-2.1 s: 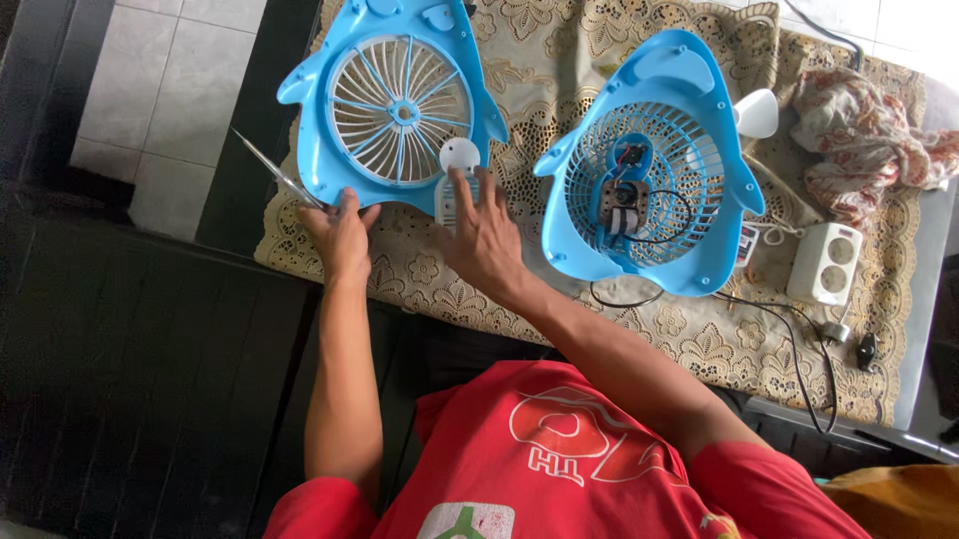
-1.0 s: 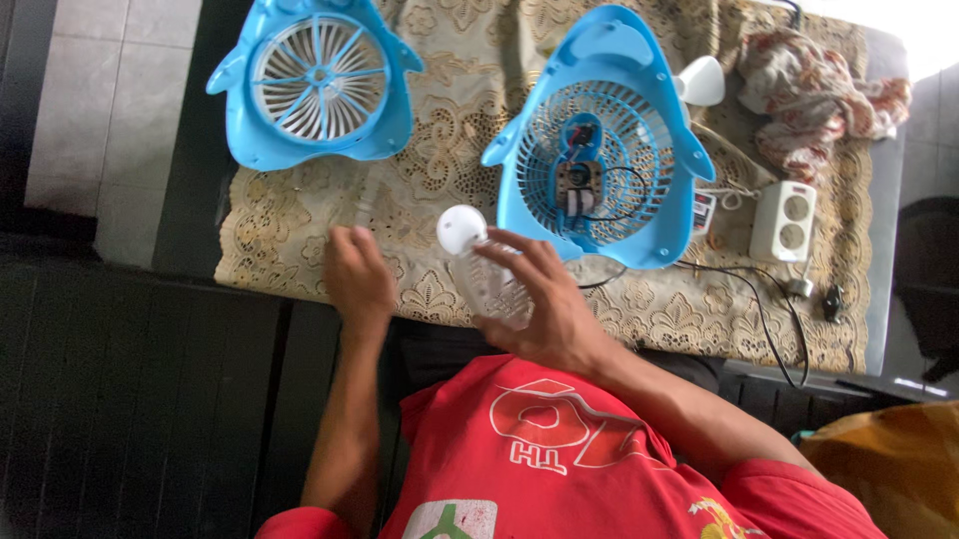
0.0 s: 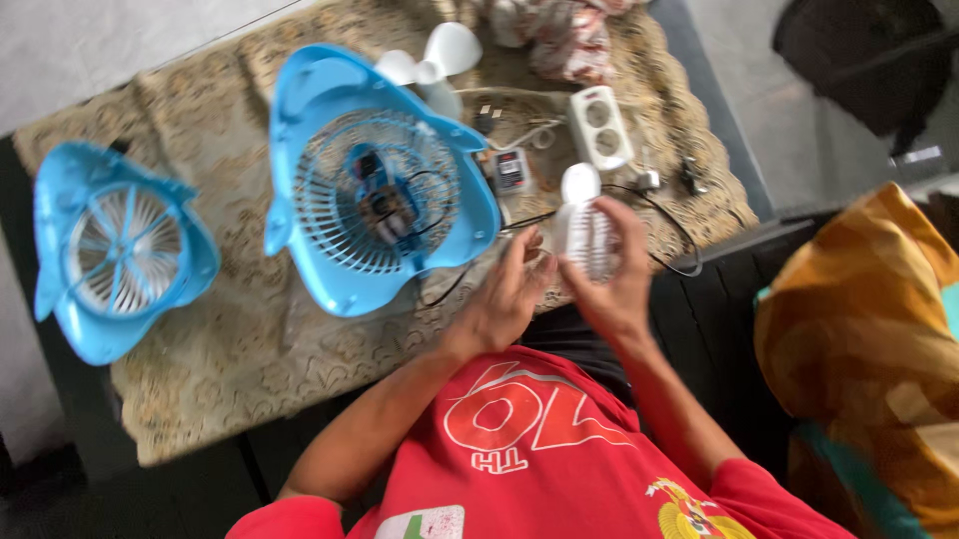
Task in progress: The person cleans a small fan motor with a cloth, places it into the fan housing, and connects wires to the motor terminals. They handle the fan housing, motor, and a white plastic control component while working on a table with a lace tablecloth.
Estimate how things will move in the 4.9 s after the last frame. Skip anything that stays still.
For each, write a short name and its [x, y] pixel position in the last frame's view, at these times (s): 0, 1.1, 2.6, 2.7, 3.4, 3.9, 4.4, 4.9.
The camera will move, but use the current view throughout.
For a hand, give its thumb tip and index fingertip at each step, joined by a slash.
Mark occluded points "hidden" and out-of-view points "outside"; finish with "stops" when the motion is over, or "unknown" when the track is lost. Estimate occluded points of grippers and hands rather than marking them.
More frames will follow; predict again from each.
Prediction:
white slotted plastic motor cover: [586, 228] [578, 229] [568, 233] [568, 232] [565, 229] [563, 229] [571, 230] [578, 231]
left hand: [551, 259]/[538, 225] [577, 259]/[575, 191] [558, 268]/[557, 204] [556, 267]/[557, 204] [561, 262]/[553, 203] [557, 265]/[546, 199] [582, 273]/[544, 193] [590, 275]/[551, 181]
right hand: [563, 259]/[600, 203] [628, 202]/[593, 188] [602, 232]/[604, 208] [601, 232]/[604, 208] [612, 234]/[601, 228] [602, 234]/[596, 228] [594, 239]/[597, 230] [562, 235]/[574, 215]

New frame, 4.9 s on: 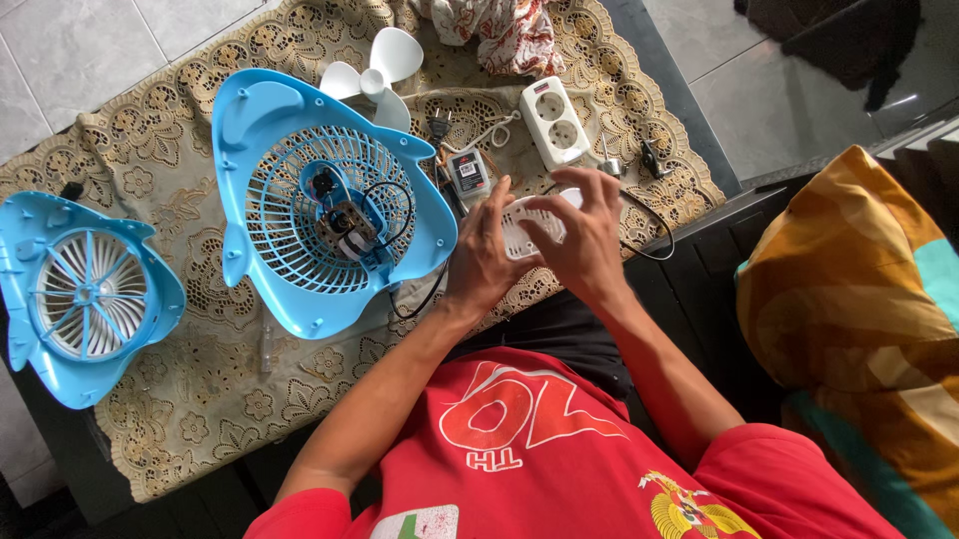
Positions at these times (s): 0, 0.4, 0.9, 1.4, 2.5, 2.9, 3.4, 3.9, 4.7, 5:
white slotted plastic motor cover: [536, 222] [539, 220] [546, 218] [550, 209] [575, 214] [580, 217] [339, 208] [346, 216] [381, 203] [401, 206]
left hand: [556, 264]/[501, 175] [562, 255]/[521, 178] [565, 265]/[515, 171] [564, 256]/[511, 168] [579, 250]/[539, 161] [592, 247]/[565, 161] [349, 252]/[319, 201] [293, 253]/[352, 221] [319, 220]/[398, 194] [344, 220]/[419, 199]
right hand: [522, 228]/[530, 207] [537, 213]/[542, 202] [547, 219]/[548, 208] [569, 248]/[555, 239] [552, 246]/[530, 233] [568, 236]/[554, 216] [559, 224]/[556, 210] [530, 207]/[536, 199] [518, 209]/[519, 201] [518, 212]/[523, 207]

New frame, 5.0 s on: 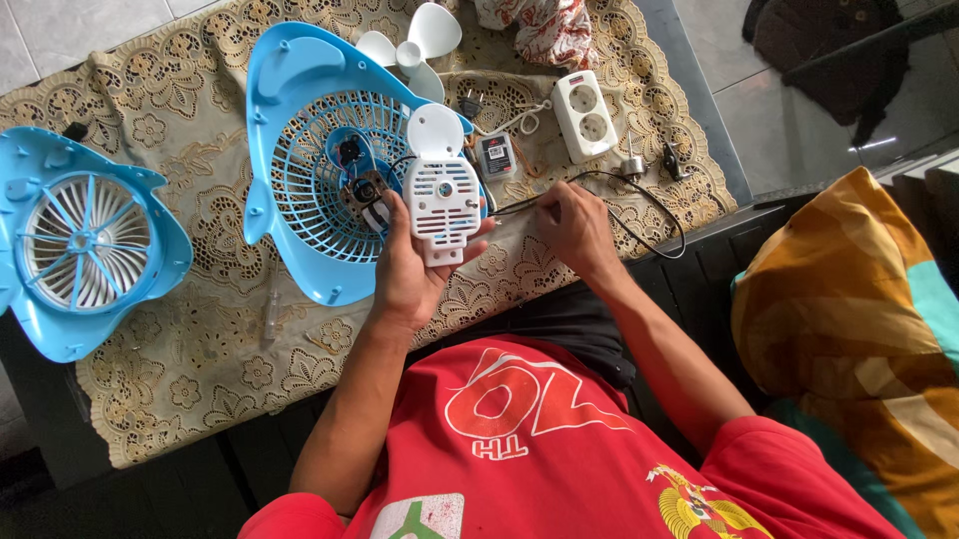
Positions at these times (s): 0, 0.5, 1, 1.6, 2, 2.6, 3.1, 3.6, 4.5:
right hand: [541, 209]/[546, 204] [576, 200]/[580, 197] [554, 207]/[553, 199] [545, 206]/[547, 194] [553, 205]/[552, 194] [579, 187]/[573, 185] [533, 216]/[537, 217] [530, 215]/[530, 209] [520, 222]/[522, 215]

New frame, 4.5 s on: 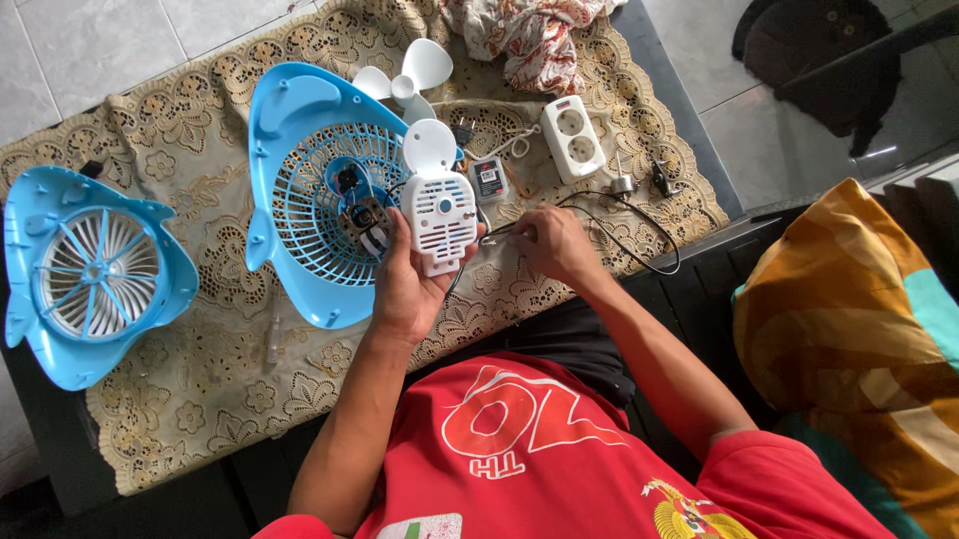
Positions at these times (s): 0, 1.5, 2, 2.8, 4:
blue fan rear housing with motor: [354, 198] [354, 198] [354, 198] [354, 199] [258, 301]
white slotted plastic motor cover: [437, 202] [553, 239] [545, 244] stops
left hand: [387, 213]/[443, 194] [562, 265]/[548, 203] [570, 277]/[560, 202] [287, 255]/[273, 262] [191, 371]/[184, 379]
right hand: [515, 238]/[517, 231] [659, 186]/[658, 188] [664, 180]/[649, 160] [461, 215]/[457, 195] [434, 134]/[429, 112]

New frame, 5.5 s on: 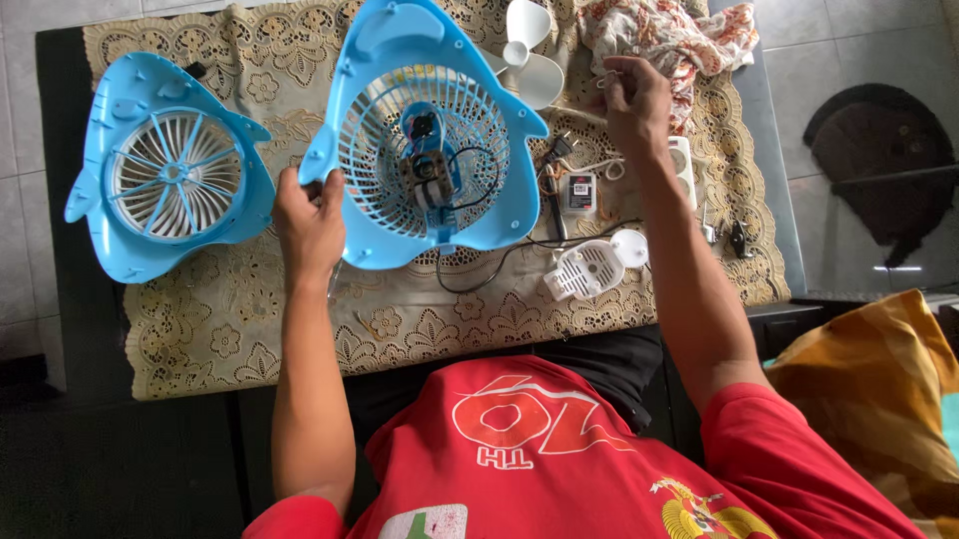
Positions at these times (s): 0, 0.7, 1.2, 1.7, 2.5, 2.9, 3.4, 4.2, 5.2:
blue fan front cover with white radial grille: [171, 171] [171, 171] [171, 171] [171, 171] [171, 171] [171, 171] [171, 171] [194, 176] [70, 273]
blue fan rear housing with motor: [424, 142] [442, 140] stops
clear-handled screwdriver: [334, 279] [334, 279] [321, 269] [308, 261] [338, 270] stops
small clear box with black and red label: [578, 192] [578, 192] [612, 187] [618, 179] [627, 166] stops
left hand: [339, 175]/[326, 181] [347, 163]/[349, 174] [341, 268]/[328, 265] [316, 262]/[299, 258] [439, 280]/[406, 235] [409, 295]/[387, 254] [412, 318]/[383, 272] [136, 260]/[164, 263] [26, 387]/[56, 371]
right hand: [612, 78]/[604, 66] [551, 140]/[540, 113] [583, 204]/[601, 167] [593, 187]/[596, 150] [536, 235]/[534, 203] [548, 230]/[542, 203] [548, 266]/[546, 233] [308, 312]/[297, 303] [237, 286]/[206, 272]

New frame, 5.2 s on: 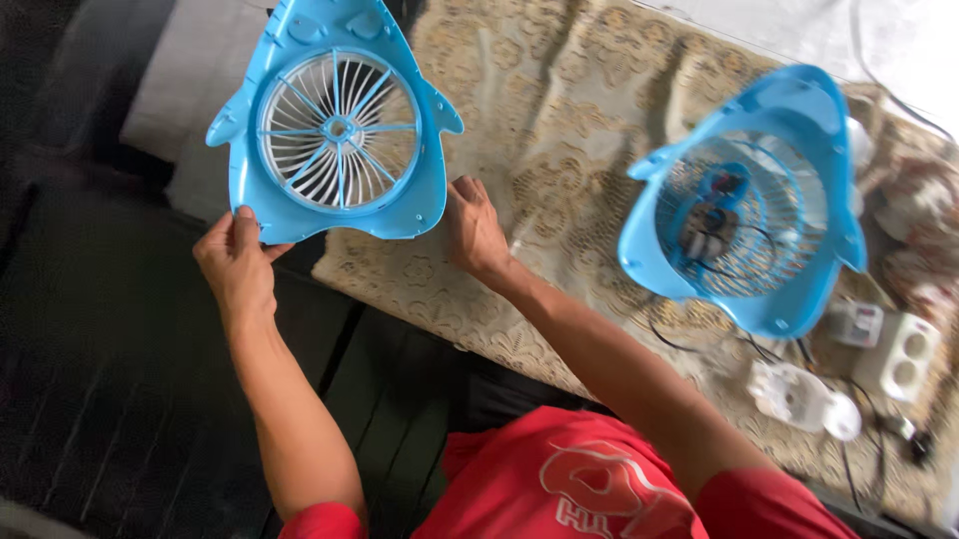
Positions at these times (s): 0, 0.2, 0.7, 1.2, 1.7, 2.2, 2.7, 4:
blue fan front cover with white radial grille: [339, 127] [387, 126] [484, 170] [509, 191] stops
white slotted plastic motor cover: [803, 400] [803, 400] [803, 400] [803, 400] [838, 449] [821, 405] [815, 406] [919, 475]
white and red patterned cloth: [920, 232] [920, 232] [920, 232] [920, 232] [920, 232] [920, 232] [920, 232] outside
left hand: [242, 205]/[265, 203] [290, 191]/[311, 200] [393, 207]/[406, 215] [493, 210]/[482, 195] [812, 478]/[858, 444] [848, 448]/[808, 402] [826, 412]/[804, 424] [867, 456]/[879, 432]
right hand: [450, 222]/[437, 195] [495, 215]/[490, 204] [639, 351]/[633, 337] [789, 410]/[807, 394] outside outside [945, 522]/[957, 517] outside

